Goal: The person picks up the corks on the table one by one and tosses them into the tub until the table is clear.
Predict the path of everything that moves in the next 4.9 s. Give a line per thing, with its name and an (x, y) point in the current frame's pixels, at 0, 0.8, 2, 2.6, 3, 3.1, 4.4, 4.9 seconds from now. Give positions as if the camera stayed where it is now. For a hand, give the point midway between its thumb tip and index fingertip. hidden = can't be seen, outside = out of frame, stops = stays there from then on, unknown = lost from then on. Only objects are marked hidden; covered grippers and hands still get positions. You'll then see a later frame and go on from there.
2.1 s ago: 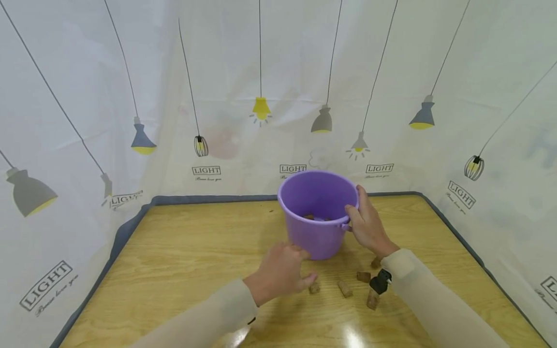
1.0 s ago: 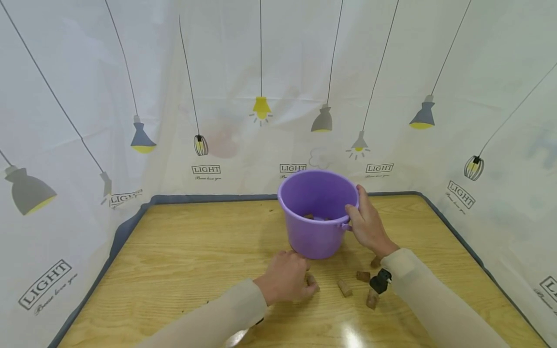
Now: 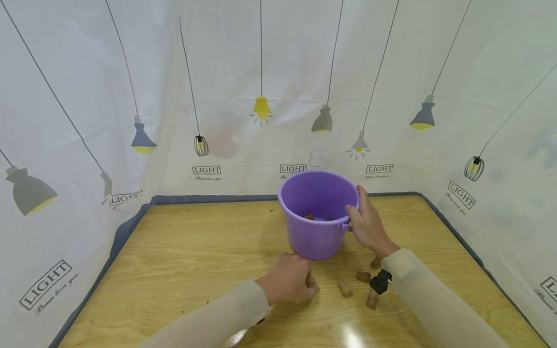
light tan cork: (311, 281) (312, 274) (320, 260) (321, 251) (320, 241) (321, 239) (319, 205) (319, 200)
left hand: (307, 282) (311, 273) (319, 259) (319, 249) (318, 239) (318, 237) (314, 206) (315, 200)

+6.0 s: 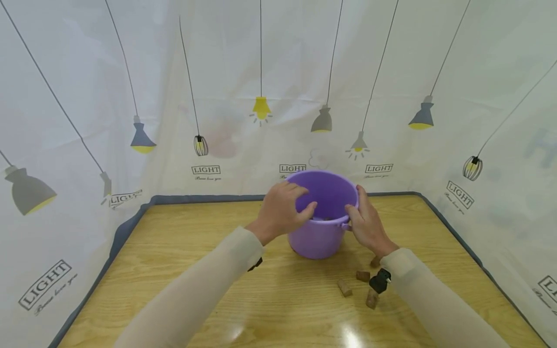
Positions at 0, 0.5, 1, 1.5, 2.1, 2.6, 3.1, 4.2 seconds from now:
left hand: (311, 198) (299, 189) (292, 181) (289, 182) (289, 185) stops

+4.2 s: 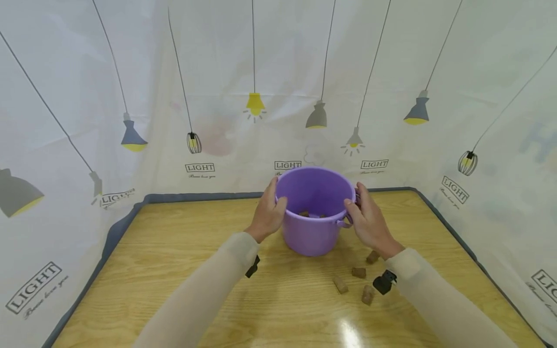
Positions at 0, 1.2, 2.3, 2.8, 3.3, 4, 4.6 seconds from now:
right hand: (350, 189) (358, 206) (363, 233) (367, 248) (372, 254) stops

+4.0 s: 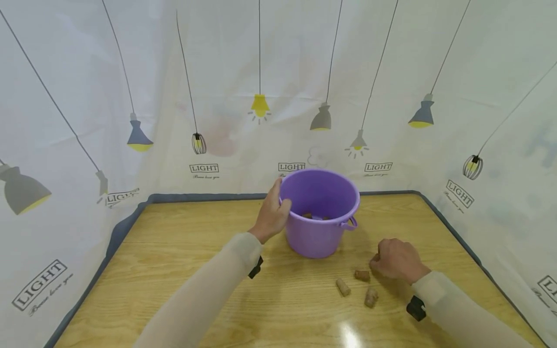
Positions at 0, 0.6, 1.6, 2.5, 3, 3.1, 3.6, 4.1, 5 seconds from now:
brown cork: (376, 258) (376, 255) (374, 228) (371, 200) (359, 191) (356, 190) (343, 191) (336, 196) hidden
right hand: (375, 260) (378, 259) (365, 230) (363, 202) (350, 195) (347, 195) (335, 196) (329, 200) (337, 192)

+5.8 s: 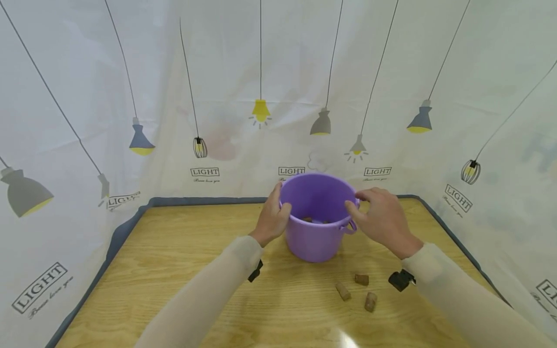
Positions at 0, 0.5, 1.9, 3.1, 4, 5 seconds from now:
right hand: (347, 198) (353, 202) (359, 225) (355, 259) (357, 274) (358, 270)

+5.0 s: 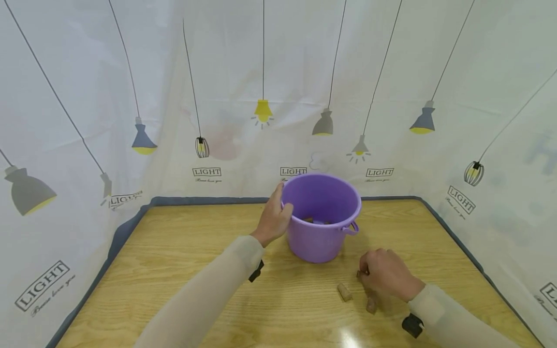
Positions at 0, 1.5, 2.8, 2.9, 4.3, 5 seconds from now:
dark brown cork: (360, 275) (370, 235) (361, 207) (359, 205) (335, 201) hidden
right hand: (359, 272) (364, 237) (356, 207) (355, 206) (330, 203) (332, 200)

